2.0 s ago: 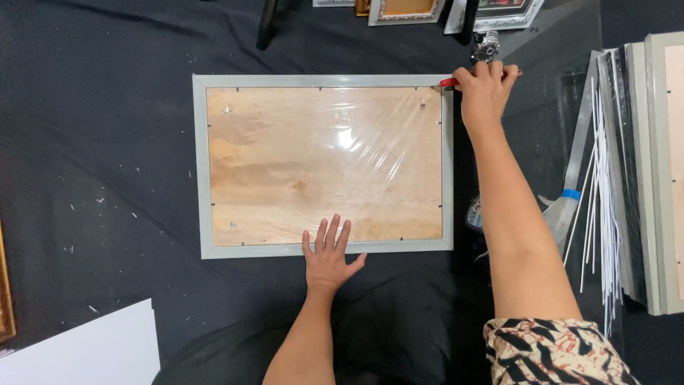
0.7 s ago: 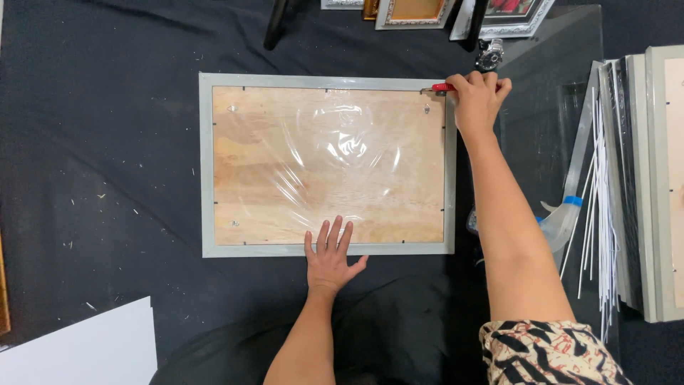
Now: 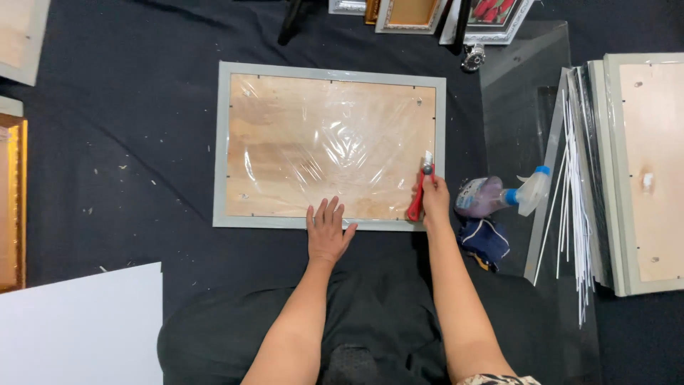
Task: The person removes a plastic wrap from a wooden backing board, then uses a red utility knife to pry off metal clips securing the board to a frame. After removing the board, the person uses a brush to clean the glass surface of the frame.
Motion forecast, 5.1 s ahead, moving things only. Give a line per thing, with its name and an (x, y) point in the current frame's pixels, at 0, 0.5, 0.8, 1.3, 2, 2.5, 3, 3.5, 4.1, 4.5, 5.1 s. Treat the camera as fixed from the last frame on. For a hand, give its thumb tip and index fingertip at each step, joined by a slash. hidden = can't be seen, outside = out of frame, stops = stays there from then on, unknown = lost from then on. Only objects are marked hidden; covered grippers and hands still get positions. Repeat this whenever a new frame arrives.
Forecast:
red utility knife: (420, 192) (427, 193) (427, 196) (428, 197) (430, 194) (416, 191) (390, 213) (343, 202) (333, 203) (334, 202) (332, 217)
clear plastic wrap: (329, 148) (324, 150) (321, 150) (210, 155) (152, 140) stops
left hand: (358, 223)/(341, 205) (267, 172)/(265, 171) (348, 216)/(350, 197) (156, 157)/(167, 154) (210, 163)/(196, 142) (262, 206)/(239, 187) (311, 239)/(295, 209) (315, 228)/(312, 207) (318, 225)/(313, 216) (322, 225)/(316, 217) (319, 229)/(319, 217)
right hand: (427, 175)/(425, 174) (435, 177)/(431, 177) (439, 180)/(434, 182) (438, 181)/(433, 184) (439, 177)/(435, 178) (426, 170)/(412, 171) (391, 191)/(383, 204) (344, 204)/(349, 199) (330, 204)/(340, 198) (333, 207)/(338, 197) (346, 224)/(334, 213)

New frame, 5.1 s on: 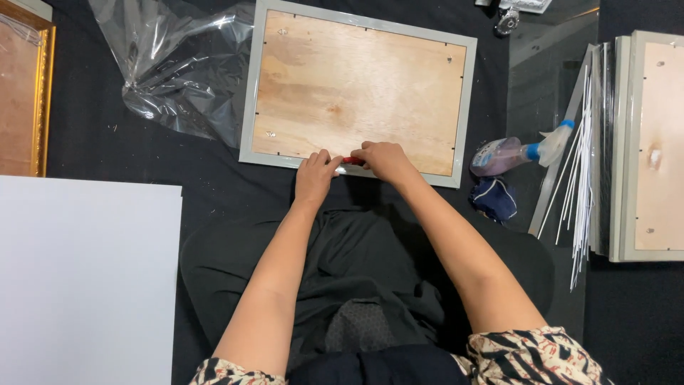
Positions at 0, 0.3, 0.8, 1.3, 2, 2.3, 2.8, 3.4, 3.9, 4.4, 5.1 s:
red utility knife: (353, 160) (349, 165) (356, 163) (351, 166) (311, 147) (301, 148) (296, 141) (287, 144) (285, 153) (284, 154) (381, 138)
left hand: (339, 171)/(340, 159) (340, 171)/(339, 162) (339, 172)/(339, 159) (340, 171)/(340, 164) (271, 165)/(269, 144) (275, 161)/(268, 135) (275, 160)/(274, 141) (275, 160)/(273, 147) (276, 160)/(274, 151) (276, 160)/(274, 152) (280, 159)/(280, 142)
right hand: (366, 168)/(355, 157) (361, 178)/(352, 164) (368, 171)/(361, 159) (363, 178)/(354, 165) (317, 152)/(314, 141) (300, 152)/(302, 142) (297, 146)/(293, 137) (300, 151)/(289, 137) (304, 163)/(289, 151) (301, 165)/(289, 152) (385, 145)/(382, 131)

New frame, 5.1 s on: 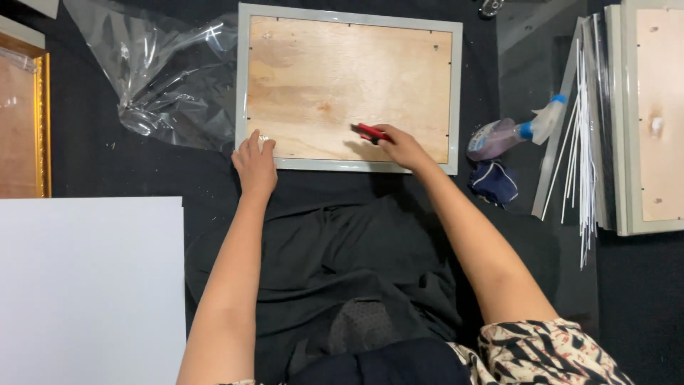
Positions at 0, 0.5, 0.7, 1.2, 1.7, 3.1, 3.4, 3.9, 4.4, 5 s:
red utility knife: (372, 133) (431, 154) (429, 153) (419, 149) (425, 154) (423, 167) (450, 152) (436, 159) (432, 157) (430, 152)
left hand: (274, 163)/(272, 146) (372, 174)/(383, 154) (375, 173)/(382, 155) (373, 172)/(381, 156) (373, 171)/(381, 157) (373, 174)/(381, 158) (374, 172)/(382, 153) (372, 175)/(383, 146) stops
right hand: (376, 139)/(372, 125) (431, 154)/(431, 150) (429, 153)/(428, 149) (420, 151)/(419, 145) (427, 158)/(426, 148) (426, 171)/(425, 165) (452, 141)/(462, 135) (434, 153)/(449, 147) (430, 151)/(445, 145) (432, 141)/(442, 141)

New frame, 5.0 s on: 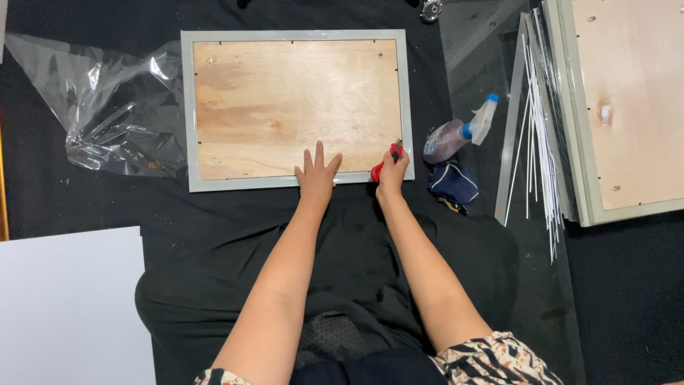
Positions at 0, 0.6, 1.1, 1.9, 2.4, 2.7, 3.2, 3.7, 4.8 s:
red utility knife: (389, 160) (408, 161) (418, 159) (381, 104) (386, 87) (387, 85) (407, 86) (389, 75) (381, 50)
left hand: (331, 186)/(339, 156) (330, 186)/(338, 157) (331, 186)/(337, 157) (323, 169)/(322, 147) stops
right hand: (388, 150)/(400, 148) (410, 147)/(403, 147) (419, 146)/(409, 150) (377, 97)/(391, 94) (382, 83)/(397, 77) (385, 74)/(396, 75) (405, 72)/(397, 73) (380, 66)/(388, 69) (381, 58)/(388, 43)

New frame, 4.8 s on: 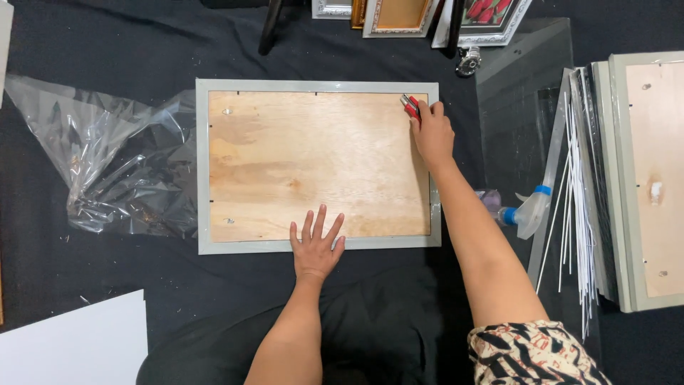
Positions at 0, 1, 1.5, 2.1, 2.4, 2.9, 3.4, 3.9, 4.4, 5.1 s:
red utility knife: (414, 110) (430, 89) (426, 88) (345, 109) (339, 104) (332, 103) (337, 97) (342, 86) (344, 89) (262, 102)
right hand: (413, 119)/(421, 103) (429, 90)/(433, 85) (432, 75)/(437, 83) (342, 112)/(335, 106) (336, 109)/(330, 101) (330, 110)/(328, 99) (345, 117)/(335, 95) (343, 93)/(335, 85) (341, 92)/(336, 88) (276, 111)/(263, 95)

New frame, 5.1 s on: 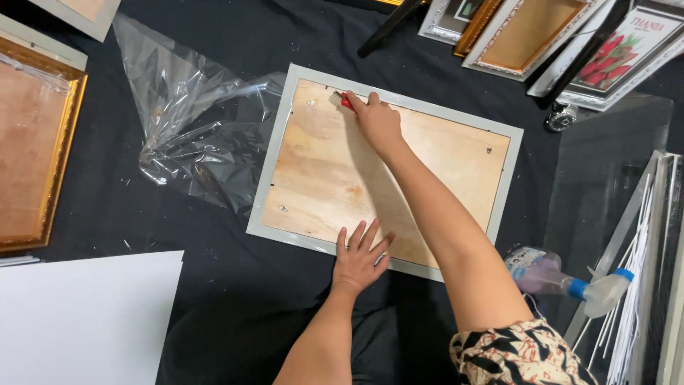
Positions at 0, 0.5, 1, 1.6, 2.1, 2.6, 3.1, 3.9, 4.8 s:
red utility knife: (348, 102) (338, 99) (337, 98) (336, 95) (340, 91) (345, 83) (317, 111) (297, 114) (308, 113)
left hand: (388, 254)/(395, 234) (389, 256)/(395, 235) (389, 256)/(394, 234) (390, 257)/(397, 235) (391, 255)/(397, 232) (391, 256)/(396, 230) (390, 256)/(393, 236) (391, 258)/(385, 235) (384, 256)/(380, 239)
right hand: (359, 114)/(351, 95) (346, 108)/(339, 94) (344, 110)/(340, 91) (346, 104)/(343, 92) (354, 100)/(351, 93) (354, 82)/(347, 82) (331, 127)/(321, 106) (305, 134)/(300, 109) (308, 123)/(311, 113)

